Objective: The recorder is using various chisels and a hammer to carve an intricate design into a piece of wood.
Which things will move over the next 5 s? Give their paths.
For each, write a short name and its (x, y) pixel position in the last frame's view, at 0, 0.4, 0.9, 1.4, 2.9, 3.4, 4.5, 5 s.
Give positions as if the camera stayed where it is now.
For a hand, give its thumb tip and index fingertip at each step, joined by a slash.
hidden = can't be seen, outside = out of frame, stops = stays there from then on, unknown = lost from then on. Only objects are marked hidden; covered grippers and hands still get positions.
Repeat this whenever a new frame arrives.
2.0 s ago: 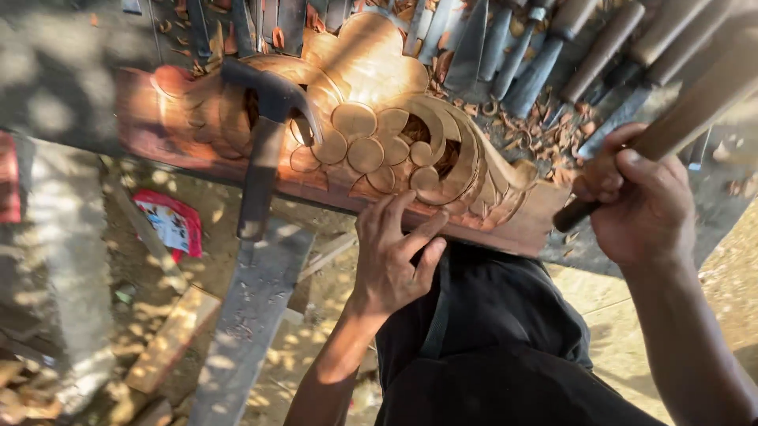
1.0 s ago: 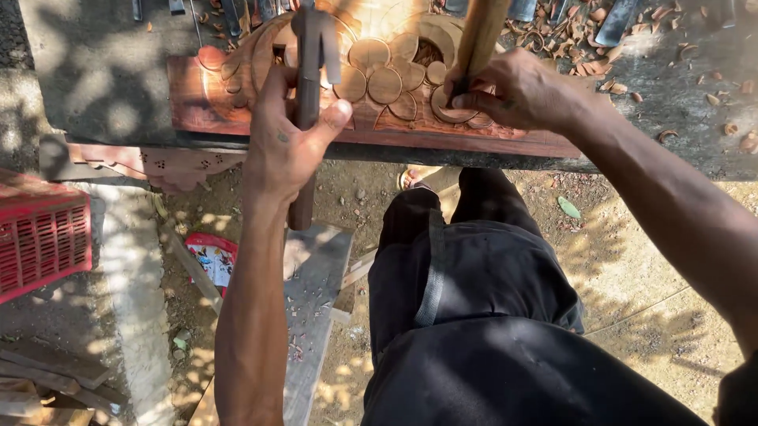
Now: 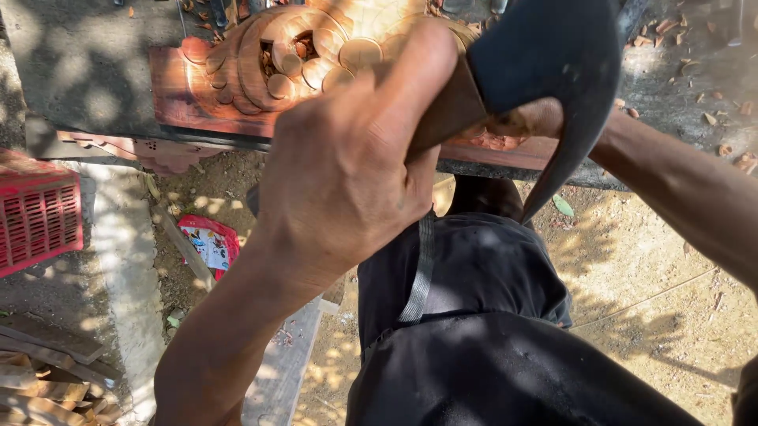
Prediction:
claw hammer: (486, 83) (457, 100) (428, 69) (444, 80) (290, 144) stops
gouge with flared wooden handle: (478, 48) (468, 49) (468, 41) (467, 27) outside stops
flat chisel with dark wooden handle: (634, 17) (634, 17) (634, 17) (634, 17) outside (496, 272) (515, 242) (566, 202)
left hand: (417, 137)/(440, 37) (413, 127)/(431, 46) (407, 122)/(396, 46) (399, 112)/(415, 47) (455, 147)/(456, 123) (497, 314)/(503, 235) (566, 248)/(525, 207) (662, 208)/(560, 171)
right hand: (474, 124)/(471, 118) (487, 147)/(488, 140) (312, 50)/(319, 38) (401, 74)/(366, 51) outside (496, 260)/(476, 239) (511, 227)/(490, 221) (555, 196)/(534, 173)

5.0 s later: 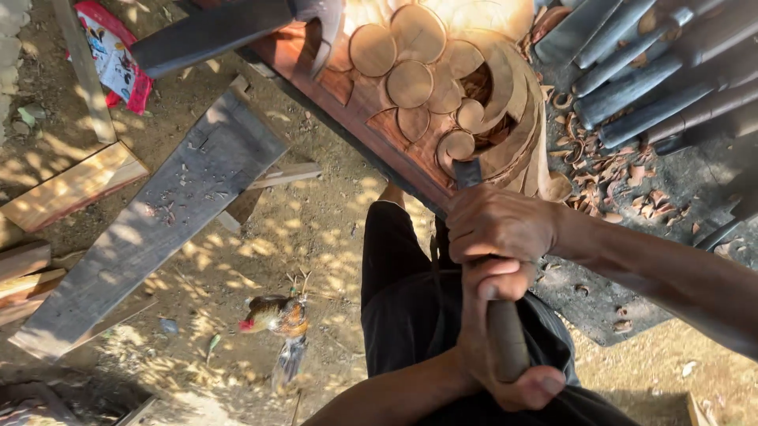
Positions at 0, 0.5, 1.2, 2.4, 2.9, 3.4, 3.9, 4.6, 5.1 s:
flat chisel with dark wooden handle: (495, 284) (506, 287) (432, 323) (463, 287) (501, 256) (515, 239) (517, 246) (519, 239) (510, 242)
left hand: (551, 378)/(507, 272) (582, 376)/(524, 278) (444, 395)/(455, 316) (490, 399)/(468, 327) (549, 345)/(496, 288) (548, 316)/(488, 287) (543, 328)/(495, 280) (513, 283)/(511, 270) (519, 316)/(497, 271)
right hand: (483, 289)/(486, 249) (501, 292)/(502, 246) (426, 300)/(417, 265) (439, 295)/(419, 251) (452, 283)/(425, 241) (461, 273)/(429, 234) (462, 273)/(429, 233) (468, 282)/(432, 240) (459, 279)/(429, 237)

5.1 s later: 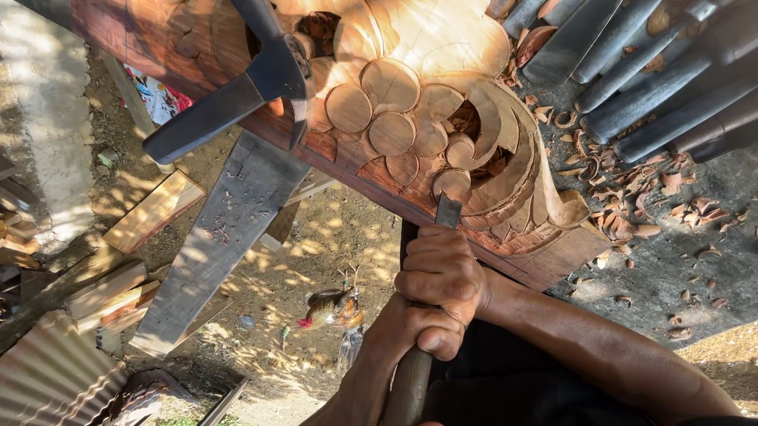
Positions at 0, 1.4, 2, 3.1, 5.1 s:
claw hammer: (240, 95) (240, 95) (240, 95) (247, 44) hidden
flat chisel with dark wooden handle: (424, 325) (557, 339) (400, 359) outside (537, 246)
right hand: (423, 333)/(402, 286) (522, 356)/(505, 323) (424, 326)/(431, 285) outside/(395, 363) (542, 281)/(527, 258)

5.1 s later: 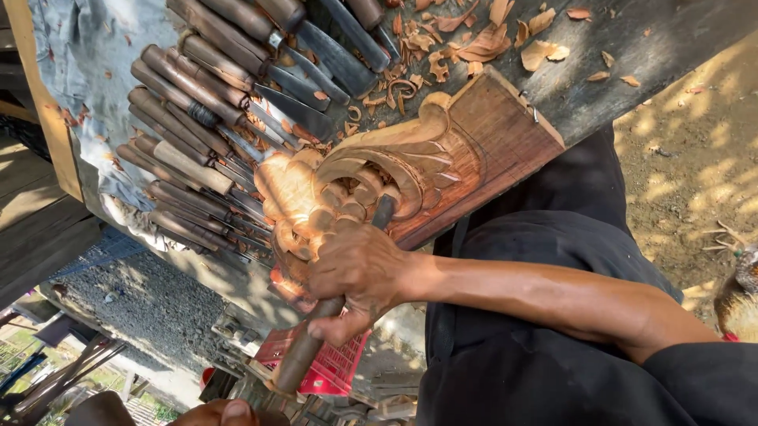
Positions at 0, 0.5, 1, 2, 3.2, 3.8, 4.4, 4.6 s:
claw hammer: hidden hidden hidden (300, 319) (313, 303) (311, 313) (306, 325) (306, 322)
gouge with flared wooden handle: (341, 17) (341, 17) (341, 17) (341, 17) (341, 17) (341, 17) outside outside
flat chisel with dark wooden handle: (332, 302) (353, 294) (395, 369) (320, 120) (129, 98) stops
right hand: (321, 331)/(350, 296) (355, 303)/(364, 284) (402, 342)/(397, 312) outside outside (294, 81)/(283, 8) outside (264, 16)/(270, 25)

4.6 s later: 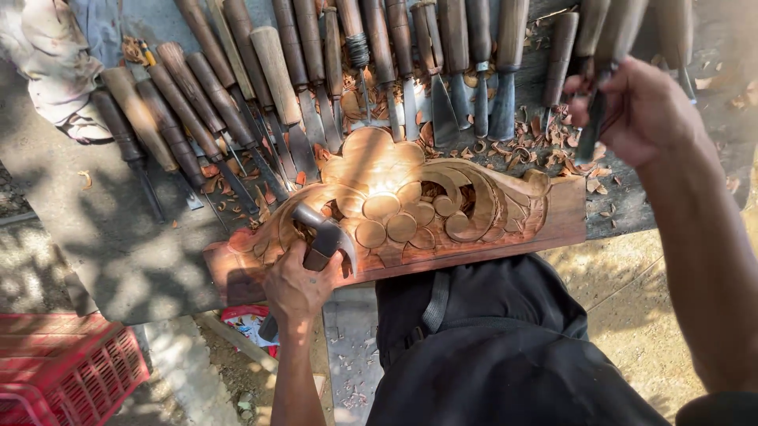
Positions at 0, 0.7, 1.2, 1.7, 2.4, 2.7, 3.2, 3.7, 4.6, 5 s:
claw hammer: (315, 258) (269, 272) (286, 259) (240, 311) (312, 327) (344, 313) (279, 317) (369, 292) (282, 282) (187, 254)
gouge with flared wooden handle: (608, 65) (410, 231) (409, 212) (412, 231) (413, 224) (416, 219) (418, 221) (422, 217) (403, 190) (409, 173)
left hand: (340, 255)/(310, 254) (285, 250)/(268, 252) (315, 242)/(271, 224) (291, 311)/(278, 307) (355, 314)/(341, 313) (369, 299)/(350, 297) (336, 300)/(322, 307) (376, 292)/(360, 287) (337, 278)/(297, 264) (288, 267)/(253, 259)
right hand: (604, 75)/(589, 77) (398, 278)/(410, 244) (392, 247)/(397, 221) (397, 267)/(391, 235) (401, 254)/(415, 235) (404, 246)/(410, 226) (406, 258)/(409, 233) (411, 243)/(408, 224) (394, 207)/(390, 202) (389, 180)/(393, 185)

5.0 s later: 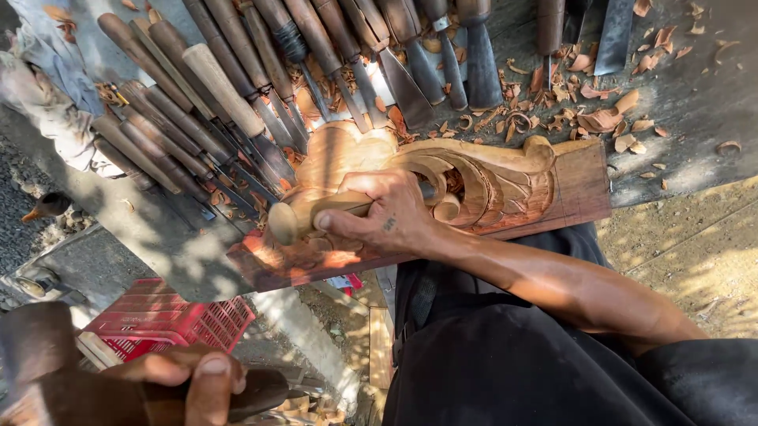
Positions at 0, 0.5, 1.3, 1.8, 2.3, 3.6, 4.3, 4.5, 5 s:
claw hammer: (107, 391) (277, 309) (183, 330) (245, 295) (277, 286) (181, 319) (311, 275) (278, 293) (275, 297)
gouge with flared wooden handle: (343, 207) (357, 225) (355, 217) (515, 182) (532, 173) (359, 231) (380, 217) (418, 315) (508, 139)
left hand: (224, 352)/(187, 354) (314, 313)/(301, 287) (256, 292)/(240, 299) (268, 302)/(263, 299) (290, 299)/(282, 303) (249, 307)/(220, 309) (325, 294)/(312, 285) (300, 315)/(290, 269) (299, 309)/(286, 291)
right hand: (322, 221)/(341, 210) (345, 236)/(359, 213) (343, 237)/(352, 213) (579, 202)/(484, 201) (480, 194)/(485, 191) (354, 254)/(370, 226) (381, 249)/(383, 208) (431, 311)/(415, 260) (459, 165)/(471, 142)

